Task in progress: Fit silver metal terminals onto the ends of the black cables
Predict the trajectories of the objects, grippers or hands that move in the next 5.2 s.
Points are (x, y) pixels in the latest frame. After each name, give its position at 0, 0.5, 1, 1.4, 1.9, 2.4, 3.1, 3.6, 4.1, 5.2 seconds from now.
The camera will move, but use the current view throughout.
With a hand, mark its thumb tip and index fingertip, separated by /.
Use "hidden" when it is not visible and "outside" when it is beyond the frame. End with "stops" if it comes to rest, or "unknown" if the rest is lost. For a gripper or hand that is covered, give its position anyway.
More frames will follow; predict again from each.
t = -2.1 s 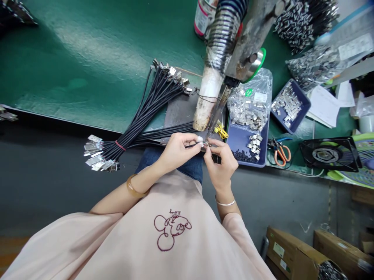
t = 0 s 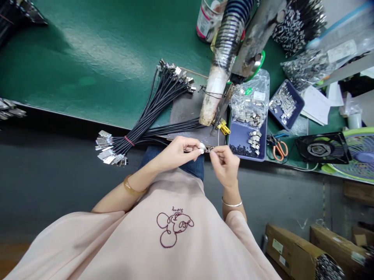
silver metal terminal: (209, 149) (212, 153) (210, 144) (210, 143) (212, 145) (212, 140) (210, 140) (210, 143) (209, 159) hidden
thin silver solder wire: (219, 138) (248, 131) (224, 134) (222, 132) (227, 136) hidden hidden hidden hidden (217, 137)
left hand: (203, 153)/(202, 157) (205, 150)/(202, 158) (204, 146)/(201, 148) (204, 147)/(202, 148) (206, 143)/(205, 150) unknown
right hand: (214, 152)/(213, 153) (240, 144)/(241, 146) (214, 145)/(210, 147) (211, 144)/(208, 150) (230, 149)/(231, 144) (215, 143)/(215, 145) (215, 142)/(212, 143) (213, 146)/(210, 147) unknown

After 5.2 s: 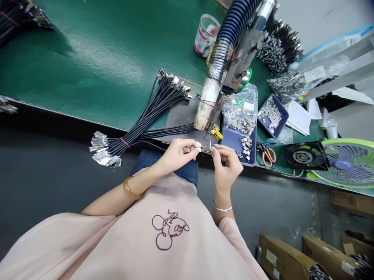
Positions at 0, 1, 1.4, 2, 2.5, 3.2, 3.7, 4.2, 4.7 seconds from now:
silver metal terminal: (213, 149) (204, 146) (217, 143) (207, 143) stops
thin silver solder wire: (210, 141) (212, 137) (218, 135) (217, 134) (216, 135) hidden hidden hidden hidden
left hand: (200, 151)/(199, 156) (202, 152)/(197, 161) (198, 153)/(199, 159) (204, 146)/(202, 148) (204, 143)/(203, 147) (204, 141)/(202, 145) (201, 145)/(201, 149) (202, 142)/(204, 142) (202, 144)/(202, 146)
right hand: (215, 151)/(214, 153) (204, 153)/(202, 150) (222, 149)/(217, 149) (209, 150)/(208, 148) (209, 148)/(209, 150) (205, 147)/(202, 149) (208, 147)/(207, 148) (206, 143)/(207, 147) (206, 148)/(206, 150)

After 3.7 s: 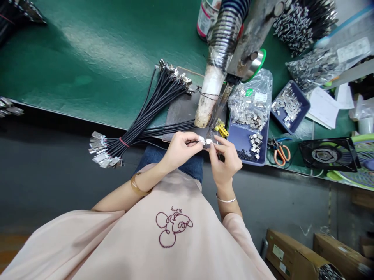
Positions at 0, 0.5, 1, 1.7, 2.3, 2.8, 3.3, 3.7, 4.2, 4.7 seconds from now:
silver metal terminal: (209, 142) (209, 139) (208, 141) (207, 137) (208, 139) (209, 144) (206, 156) (204, 150) (206, 162) (208, 142)
thin silver solder wire: hidden hidden hidden hidden hidden hidden (213, 139) (215, 140) (250, 140) (244, 136)
left hand: (203, 144)/(203, 149) (204, 141)/(207, 141) (203, 143)/(204, 146) (202, 141)/(205, 142) (202, 142)/(206, 142) (205, 145)/(205, 147) (199, 159)/(202, 161) (199, 154)/(200, 156) (203, 164)/(198, 165) (205, 149)/(201, 149)
right hand: (210, 146)/(210, 148) (208, 143)/(209, 147) (209, 147)/(208, 150) (208, 142)/(207, 144) (209, 144)/(209, 148) (210, 150)/(209, 153) (212, 149)/(214, 152) (204, 153)/(204, 153) (251, 151)/(247, 152) (244, 149)/(243, 151)

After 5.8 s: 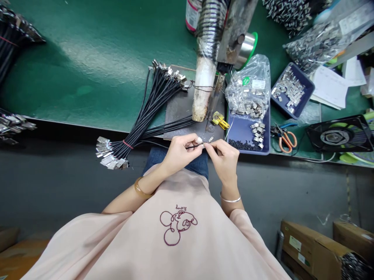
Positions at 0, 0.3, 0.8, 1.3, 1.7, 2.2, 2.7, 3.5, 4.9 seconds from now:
silver metal terminal: (210, 140) (208, 139) (206, 135) (205, 135) (209, 157) (201, 124) hidden hidden hidden
silver metal terminal: hidden hidden hidden hidden hidden (255, 129) (249, 127) (207, 140) (210, 137)
thin silver solder wire: (229, 131) (235, 129) (231, 124) (230, 125) (256, 145) (251, 118) (245, 114) (215, 126) (216, 127)
left hand: (203, 146)/(199, 149) (204, 141)/(203, 142) (204, 135)/(202, 138) (204, 135)/(202, 138) (203, 155)/(204, 158) (193, 126)/(196, 127) (197, 144)/(201, 145) (204, 145)/(199, 153) (202, 143)/(201, 148)
right hand: (206, 144)/(207, 151) (234, 144)/(235, 138) (210, 137)/(211, 140) (210, 138)/(210, 142) (254, 155)/(256, 155) (257, 134)/(258, 137) (248, 131)/(249, 136) (207, 144)/(206, 145) (215, 142)/(215, 142)

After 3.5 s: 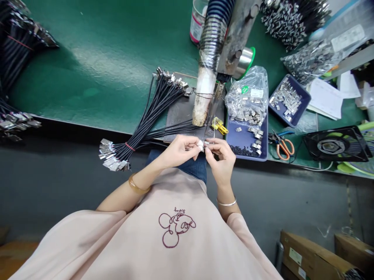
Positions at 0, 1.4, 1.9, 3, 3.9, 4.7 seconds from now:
silver metal terminal: (206, 144) (209, 141) (208, 140) (208, 136) stops
left hand: (203, 149)/(198, 156) (201, 147)/(200, 152) (201, 145)/(199, 150) (202, 139)/(202, 143) stops
right hand: (206, 148)/(205, 149) (214, 147)/(214, 147) (212, 146)/(213, 147) (207, 146)/(205, 150) (208, 142)/(207, 144) (207, 142)/(206, 144)

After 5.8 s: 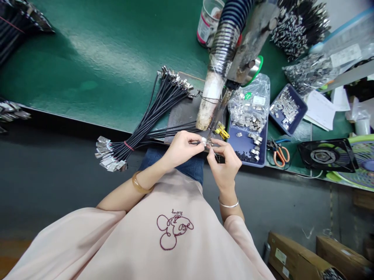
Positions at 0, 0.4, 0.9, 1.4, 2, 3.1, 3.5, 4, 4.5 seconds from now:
silver metal terminal: (210, 143) (210, 141) (209, 144) (209, 145) (209, 141) (210, 153) (208, 148) (208, 159) (209, 144)
thin silver solder wire: hidden hidden hidden hidden hidden (228, 141) (222, 140) (249, 138) (228, 137)
left hand: (204, 145)/(208, 149) (204, 142)/(206, 147) (204, 146)/(208, 149) (205, 146)/(203, 147) (204, 144)/(206, 142) (205, 153)/(203, 157) (200, 153)/(203, 156) (206, 157)/(201, 162) (201, 150)/(200, 152)
right hand: (211, 150)/(210, 152) (210, 146)/(208, 148) (211, 150)/(211, 153) (209, 149)/(210, 152) (208, 145)/(207, 148) (224, 156)/(222, 155) (204, 154)/(204, 157) (245, 150)/(248, 154) (218, 151)/(219, 152)

